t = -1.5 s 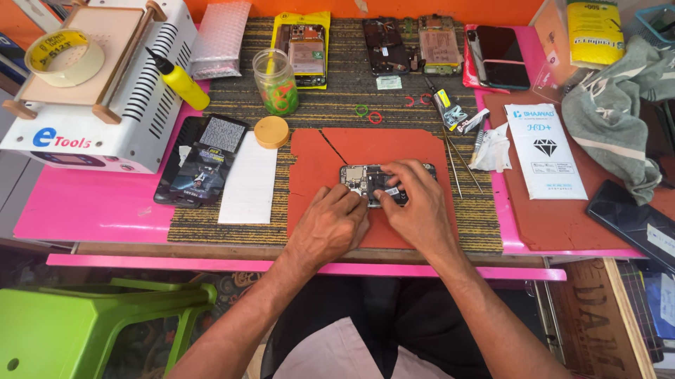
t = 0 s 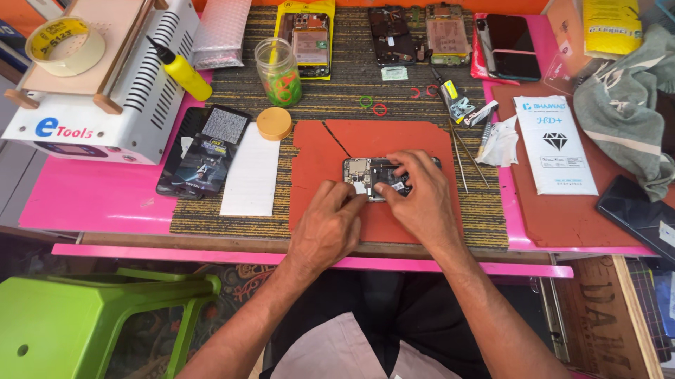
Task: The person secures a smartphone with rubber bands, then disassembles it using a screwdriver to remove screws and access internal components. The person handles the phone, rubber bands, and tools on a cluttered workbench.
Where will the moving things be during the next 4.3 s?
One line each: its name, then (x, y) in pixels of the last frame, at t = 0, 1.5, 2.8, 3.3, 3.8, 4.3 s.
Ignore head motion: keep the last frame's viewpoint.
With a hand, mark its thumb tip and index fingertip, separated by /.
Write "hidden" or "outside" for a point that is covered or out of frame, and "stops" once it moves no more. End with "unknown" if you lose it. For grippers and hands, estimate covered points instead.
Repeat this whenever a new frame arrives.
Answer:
opened smartphone: (390, 178) (390, 176) (388, 157) stops
left hand: (352, 217)/(363, 196) (363, 200)/(370, 128) (365, 179)/(363, 116) (367, 179)/(366, 116) (366, 178)/(366, 118) (365, 180)/(368, 130)
right hand: (377, 189)/(388, 158) (388, 199)/(380, 187) (385, 175)/(374, 170) (386, 177)/(374, 168) (378, 183)/(372, 170) (388, 164)/(385, 151)

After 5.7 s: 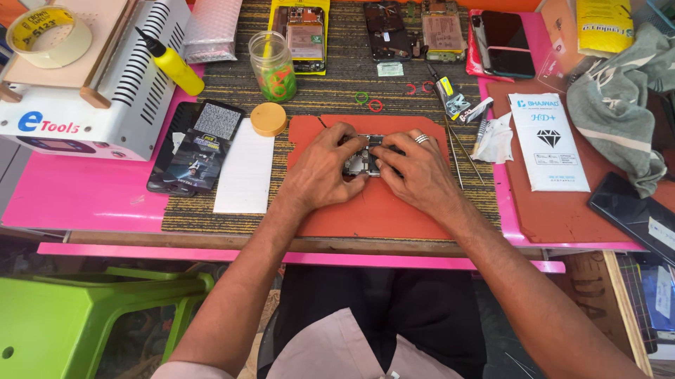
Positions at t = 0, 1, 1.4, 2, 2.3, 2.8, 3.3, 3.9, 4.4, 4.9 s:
opened smartphone: (382, 157) (385, 157) (395, 156) (393, 159) (393, 160) (392, 161) stops
black plastic phone cover piece: (416, 44) (416, 44) (412, 42) (398, 18) (415, 2) (420, 5) (442, 146) (434, 161) stops
left hand: (361, 179)/(363, 143) (365, 181)/(368, 134) (368, 183)/(359, 115) (370, 190)/(365, 125) (369, 191)/(365, 126) (370, 191)/(363, 131) (371, 192)/(368, 131) stops
right hand: (380, 168)/(375, 152) (388, 149)/(386, 138) (407, 46)/(405, 37) (407, 28)/(406, 27) (413, 20)/(409, 14) (420, 25)/(428, 27) (443, 159)/(443, 127) (434, 169)/(431, 147) (435, 169)/(428, 146) (434, 169)/(424, 145)

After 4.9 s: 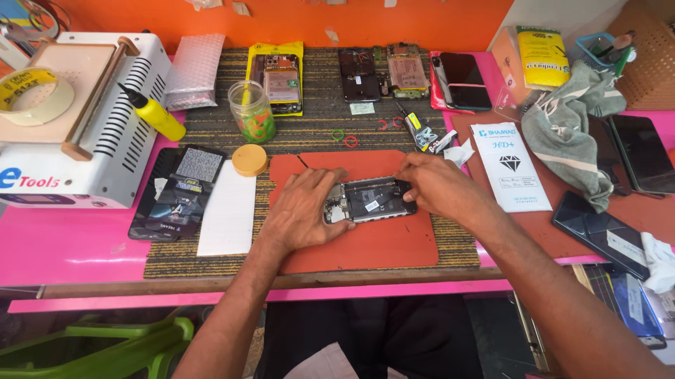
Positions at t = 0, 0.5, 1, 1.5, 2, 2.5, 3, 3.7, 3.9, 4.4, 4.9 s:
left hand: (350, 227)/(343, 171) (349, 226)/(343, 171) (352, 223)/(341, 168) (350, 206)/(334, 166) (347, 200)/(330, 170) (348, 200)/(331, 176) stops
right hand: (408, 200)/(397, 178) (408, 204)/(396, 172) (408, 172)/(401, 168) (441, 115)/(439, 105) (385, 98)/(384, 83) (387, 85)/(390, 89) (399, 80)/(399, 76) (656, 64)/(658, 60) outside (484, 152)/(481, 139) (445, 151)/(457, 142)

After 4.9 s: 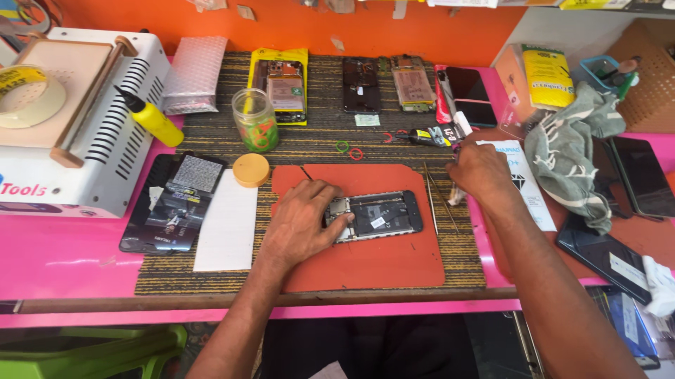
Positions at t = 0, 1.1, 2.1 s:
small screwdriver: (457, 151) (484, 143) (453, 152)
left hand: (349, 217)/(337, 196) (365, 98)/(363, 98) (390, 165)/(389, 161)
right hand: (449, 168)/(461, 159) (463, 152)/(493, 127) (436, 158)/(484, 130)

